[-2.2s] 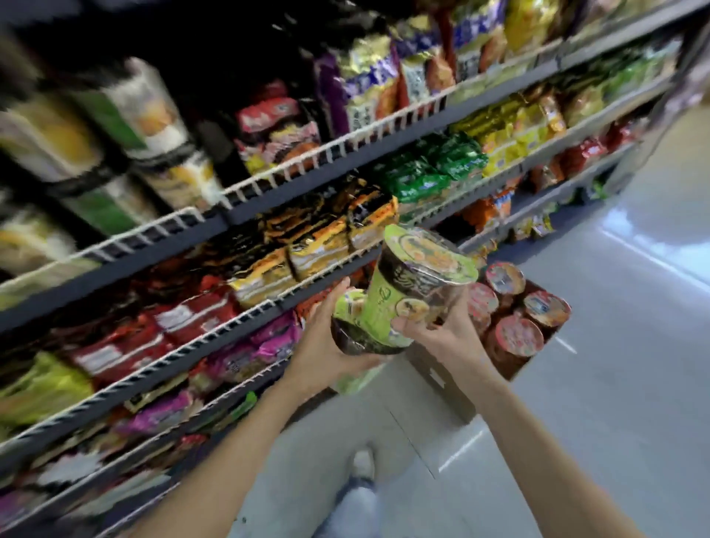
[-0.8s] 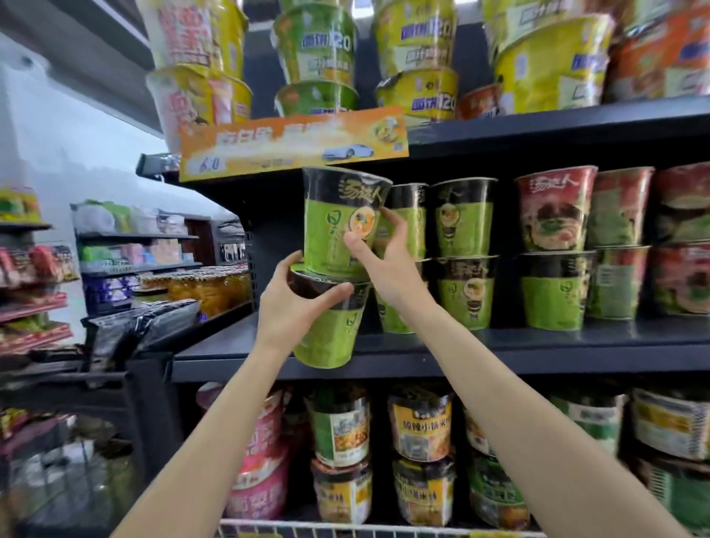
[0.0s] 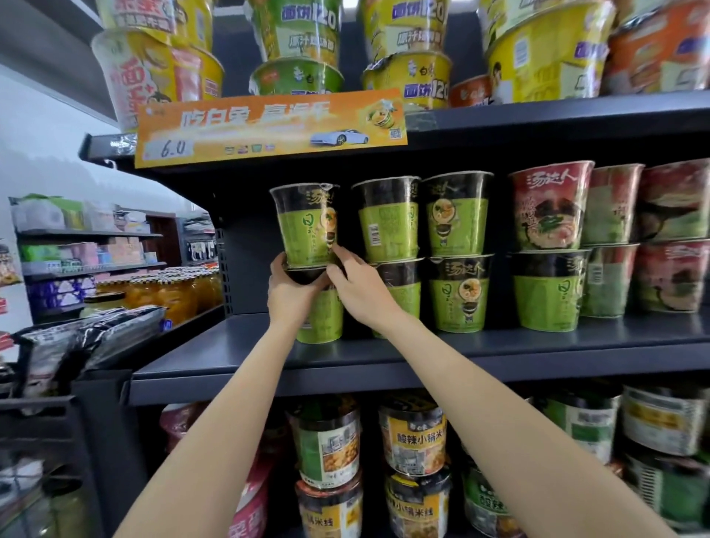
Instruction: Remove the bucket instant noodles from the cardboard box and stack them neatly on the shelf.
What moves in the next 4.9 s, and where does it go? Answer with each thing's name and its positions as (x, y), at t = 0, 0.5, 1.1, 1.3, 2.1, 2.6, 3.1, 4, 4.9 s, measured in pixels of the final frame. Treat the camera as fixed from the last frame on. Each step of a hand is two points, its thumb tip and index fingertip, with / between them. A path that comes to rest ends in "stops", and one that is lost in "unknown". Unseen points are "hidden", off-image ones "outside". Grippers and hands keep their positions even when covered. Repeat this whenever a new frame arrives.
left hand: (331, 272)/(290, 253) (424, 337)/(423, 323) outside outside outside outside outside outside outside
right hand: (329, 262)/(333, 239) (472, 328)/(462, 311) outside unknown

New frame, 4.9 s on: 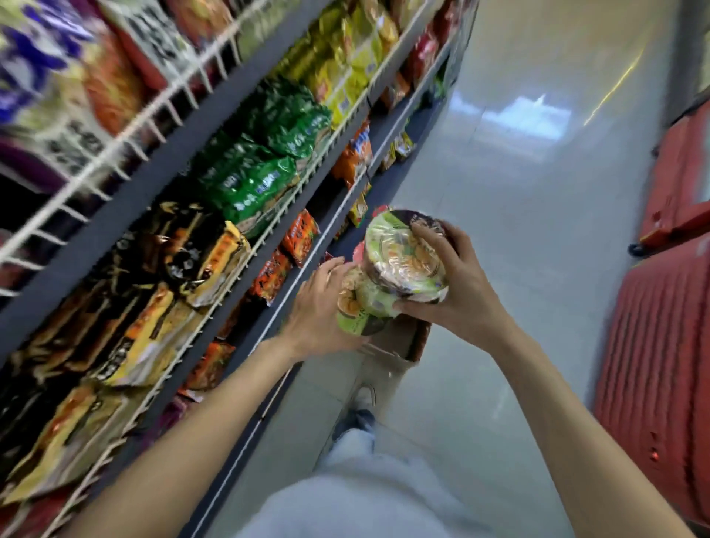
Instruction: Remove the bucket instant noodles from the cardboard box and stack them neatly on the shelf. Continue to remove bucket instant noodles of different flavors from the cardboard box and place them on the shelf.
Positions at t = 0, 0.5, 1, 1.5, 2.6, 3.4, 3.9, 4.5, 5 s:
green noodle cup with black rim: (406, 257) outside hidden hidden hidden hidden hidden hidden hidden
green noodle cup with black rim: (361, 302) outside hidden hidden hidden hidden hidden hidden hidden
left hand: (376, 337)/(354, 264) outside unknown
right hand: (393, 306)/(408, 226) outside/(242, 443) unknown

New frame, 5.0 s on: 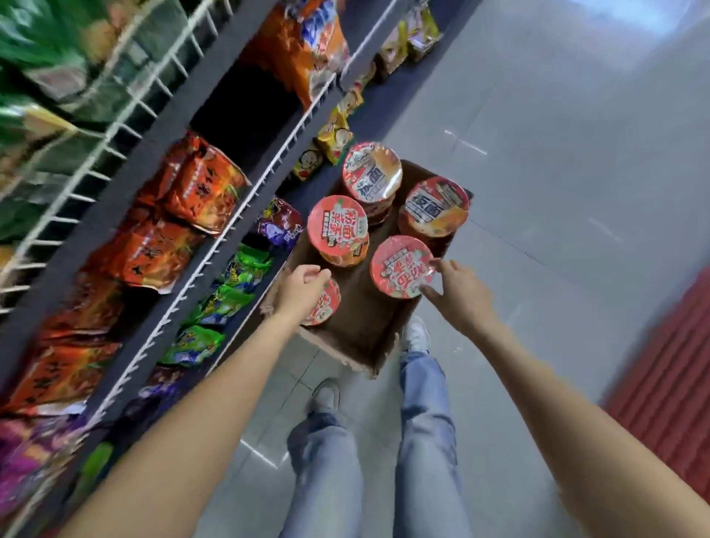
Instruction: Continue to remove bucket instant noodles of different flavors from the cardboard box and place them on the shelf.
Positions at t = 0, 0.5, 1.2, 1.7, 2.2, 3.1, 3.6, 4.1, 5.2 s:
coral-pink noodle bucket: (402, 267) (400, 267) (402, 262) (327, 247) hidden hidden hidden hidden hidden
coral-pink noodle bucket: (337, 226) (337, 225) (324, 273) (258, 314) hidden hidden hidden hidden hidden
left hand: (330, 270)/(322, 271) (341, 238)/(326, 249) (316, 289)/(291, 286) (268, 324)/(244, 284) unknown
right hand: (420, 283)/(434, 257) (411, 264)/(414, 239) (429, 261)/(426, 239) (425, 248)/(409, 183) unknown

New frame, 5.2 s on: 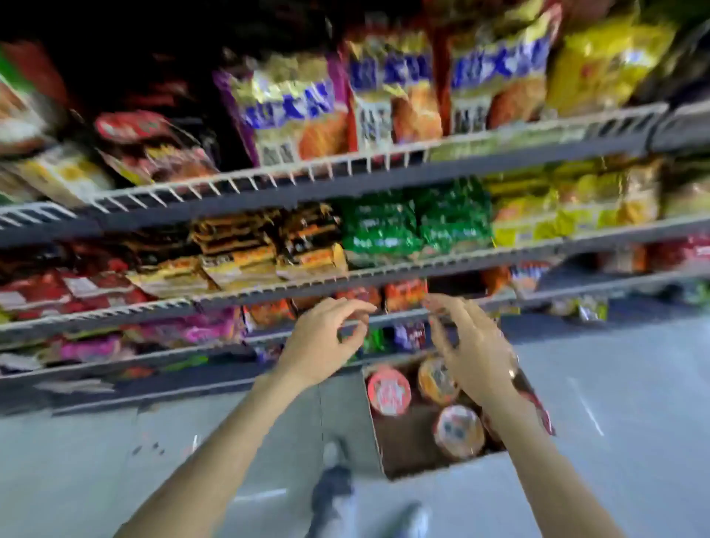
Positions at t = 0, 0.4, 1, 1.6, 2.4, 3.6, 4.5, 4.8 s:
coral-pink noodle bucket: (388, 392) (388, 392) (395, 392) (436, 398) (460, 390) (494, 222) hidden outside
coral-pink noodle bucket: hidden hidden hidden (396, 391) (408, 408) (413, 310) outside outside
left hand: (368, 321)/(377, 307) (401, 411)/(406, 407) (376, 402)/(367, 384) (390, 395)/(389, 390) (404, 415)/(394, 413) (386, 264)/(374, 243) outside outside
right hand: (433, 317)/(427, 301) (486, 441)/(481, 422) (402, 406)/(413, 396) (443, 416)/(450, 406) (462, 410)/(474, 403) (461, 294)/(521, 204) unknown

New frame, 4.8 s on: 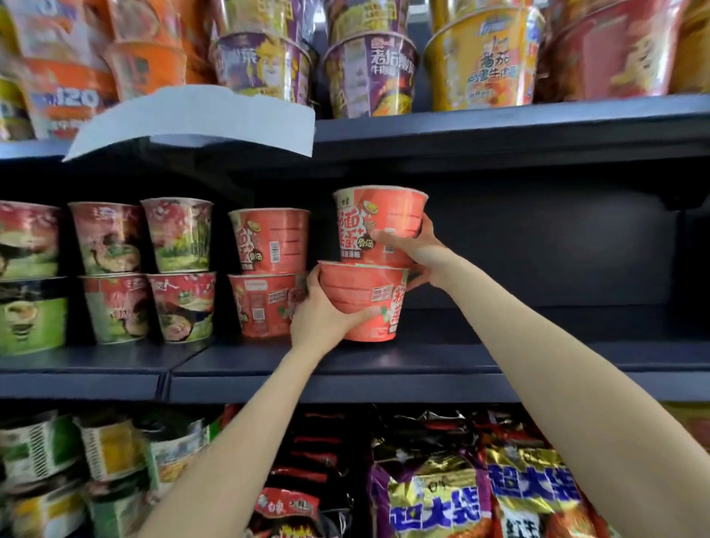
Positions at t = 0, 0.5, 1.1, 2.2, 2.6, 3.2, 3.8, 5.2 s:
coral-pink noodle bucket: (379, 225) (355, 235) (346, 240) stops
coral-pink noodle bucket: (363, 301) (346, 303) (352, 300) stops
orange noodle bucket: outside outside outside outside outside outside outside (581, 207)
orange noodle bucket: outside outside outside outside outside outside outside (553, 331)
left hand: (381, 309)/(319, 265) (357, 310)/(302, 275) outside outside outside outside outside (582, 326)/(521, 290)
right hand: (367, 233)/(410, 213) (351, 254)/(399, 226) outside outside outside outside outside (611, 226)/(598, 245)

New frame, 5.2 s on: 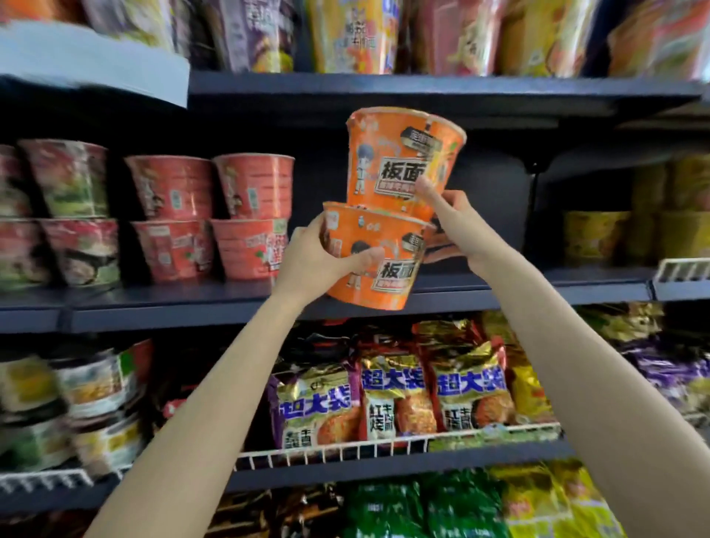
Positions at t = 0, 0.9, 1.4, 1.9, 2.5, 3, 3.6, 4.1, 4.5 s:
orange noodle bucket: (402, 163) (338, 182) hidden hidden hidden hidden hidden hidden hidden
orange noodle bucket: (375, 256) (339, 244) (366, 256) hidden hidden hidden hidden hidden hidden
left hand: (386, 250)/(358, 227) (343, 237)/(315, 228) (462, 441)/(463, 432) outside outside outside outside outside outside
right hand: (416, 178)/(427, 195) (362, 218)/(379, 196) (505, 423)/(493, 414) outside outside outside outside outside outside

